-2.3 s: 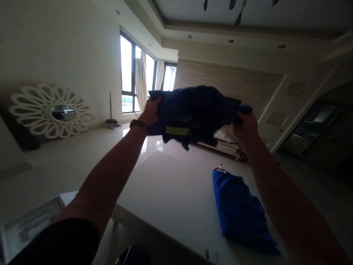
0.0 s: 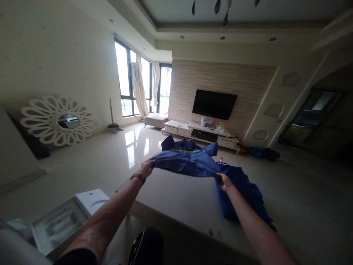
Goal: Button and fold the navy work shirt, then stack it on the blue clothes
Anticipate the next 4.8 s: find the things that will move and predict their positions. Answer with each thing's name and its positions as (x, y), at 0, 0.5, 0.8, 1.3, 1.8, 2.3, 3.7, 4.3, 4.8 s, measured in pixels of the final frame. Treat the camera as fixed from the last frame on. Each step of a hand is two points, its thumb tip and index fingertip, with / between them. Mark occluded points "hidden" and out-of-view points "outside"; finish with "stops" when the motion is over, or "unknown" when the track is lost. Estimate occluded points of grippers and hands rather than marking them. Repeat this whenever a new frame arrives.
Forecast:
navy work shirt with yellow stripe: hidden (178, 199) (178, 207) (180, 196) (179, 194) (177, 197) stops

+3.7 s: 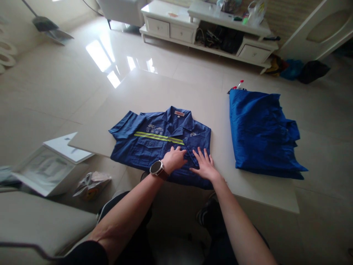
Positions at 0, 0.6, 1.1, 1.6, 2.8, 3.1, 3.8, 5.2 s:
navy work shirt with yellow stripe: (168, 146) (166, 149) (169, 149) (169, 150) (169, 149) (168, 148) (169, 146) (167, 158)
left hand: (186, 160)/(187, 153) (121, 132)/(117, 132) (140, 145)/(139, 144) (144, 139)/(144, 134) (144, 128)/(146, 120) (146, 125)/(147, 116) (151, 131)/(154, 123) (109, 172)/(115, 154)
right hand: (191, 169)/(193, 151) (191, 166)/(191, 152) (194, 166)/(192, 153) (194, 166)/(192, 153) (195, 166)/(191, 153) (195, 165)/(191, 152) (192, 158)/(193, 144) (222, 194)/(223, 185)

